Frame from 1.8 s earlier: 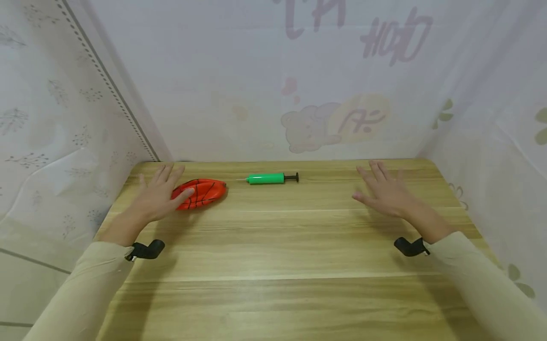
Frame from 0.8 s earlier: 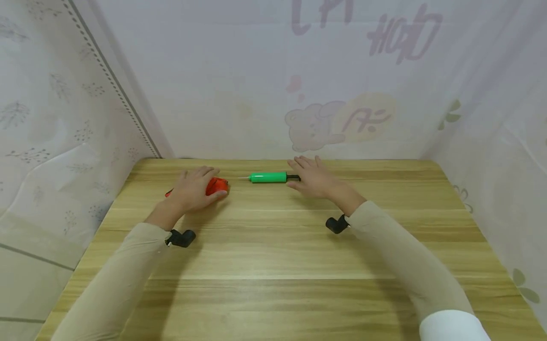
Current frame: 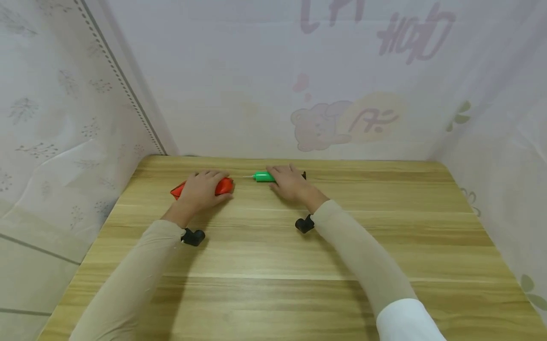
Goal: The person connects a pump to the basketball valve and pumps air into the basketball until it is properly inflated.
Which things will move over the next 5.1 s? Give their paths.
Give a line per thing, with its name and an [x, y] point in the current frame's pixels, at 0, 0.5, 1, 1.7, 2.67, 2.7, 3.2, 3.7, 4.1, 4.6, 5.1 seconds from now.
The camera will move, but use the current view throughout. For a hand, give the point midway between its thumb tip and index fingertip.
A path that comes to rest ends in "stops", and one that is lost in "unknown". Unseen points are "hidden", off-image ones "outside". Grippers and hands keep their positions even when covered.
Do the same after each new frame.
small orange basketball: [203, 189] [204, 189] [204, 189] [218, 196] [236, 201] [236, 201] [237, 202] [237, 202] [242, 205] stops
green hand pump with black plunger: [277, 176] [276, 180] [278, 179] [288, 184] [299, 195] [299, 195] [299, 197] [298, 197] [302, 198] stops
left hand: [222, 185] [222, 183] [220, 184] [227, 187] [244, 195] [244, 195] [243, 195] [244, 197] [248, 200] [252, 199] [253, 201]
right hand: [261, 176] [263, 179] [264, 177] [270, 185] [281, 196] stops

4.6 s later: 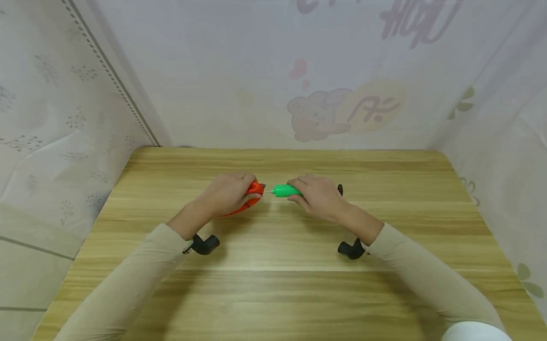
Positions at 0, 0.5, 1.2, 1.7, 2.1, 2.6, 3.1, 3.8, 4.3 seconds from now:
small orange basketball: [241, 199] [242, 200] [245, 203] [249, 207] [250, 208] [250, 205] [250, 201] [240, 187] [237, 185]
green hand pump with black plunger: [303, 190] [301, 191] [302, 195] [302, 196] [300, 198] [301, 196] [302, 195] [292, 187] [288, 189]
left hand: [248, 193] [250, 194] [255, 197] [259, 199] [261, 200] [263, 199] [262, 199] [252, 188] [246, 186]
right hand: [281, 192] [280, 193] [279, 196] [277, 198] [274, 199] [275, 200] [275, 196] [300, 189] [309, 200]

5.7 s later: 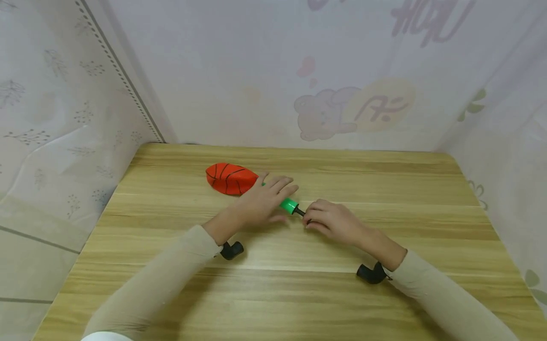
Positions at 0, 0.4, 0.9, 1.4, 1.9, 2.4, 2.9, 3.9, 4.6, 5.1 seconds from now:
left hand: [287, 204] [293, 209] [291, 211] [287, 213] [287, 215] [289, 216] [289, 214] [284, 211] stops
right hand: [299, 227] [298, 228] [299, 228] [300, 230] [314, 238] [330, 249] [310, 233] [326, 241] [309, 226] [298, 219]

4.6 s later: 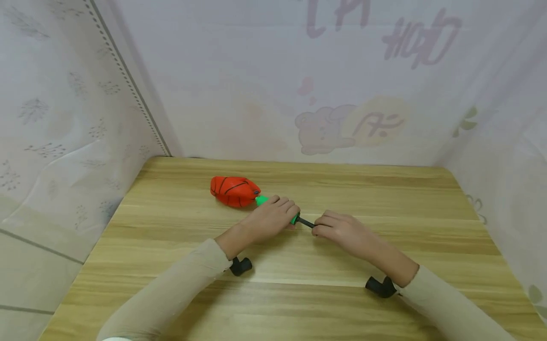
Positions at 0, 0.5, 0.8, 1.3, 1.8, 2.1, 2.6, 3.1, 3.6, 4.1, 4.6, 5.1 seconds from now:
right hand: [310, 236] [299, 229] [300, 230] [332, 247] [308, 235] [299, 232] [314, 239] [329, 248] [301, 232] [321, 242] [334, 247] [302, 230]

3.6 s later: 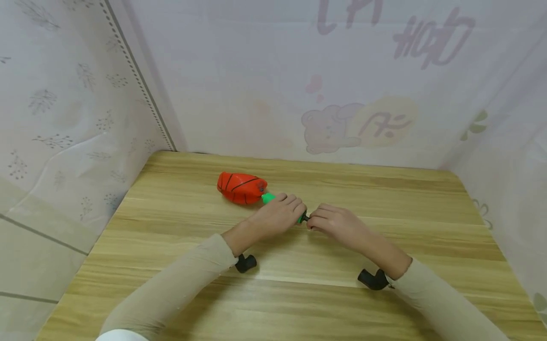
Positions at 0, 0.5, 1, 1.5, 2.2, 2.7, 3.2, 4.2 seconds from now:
right hand: [305, 231] [325, 241] [337, 247] [306, 229] [339, 247] [326, 239] [305, 230] [332, 243]

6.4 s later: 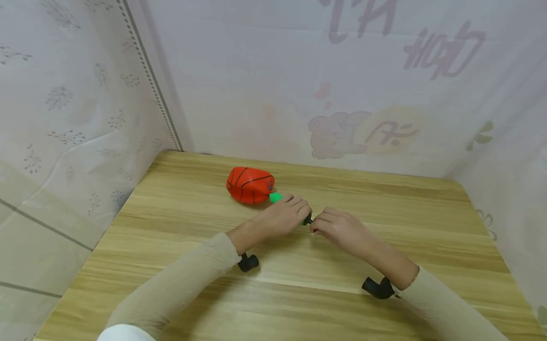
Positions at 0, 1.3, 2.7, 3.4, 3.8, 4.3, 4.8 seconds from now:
right hand: [307, 234] [318, 238] [334, 246] [310, 231] [330, 243] [341, 247] [313, 232]

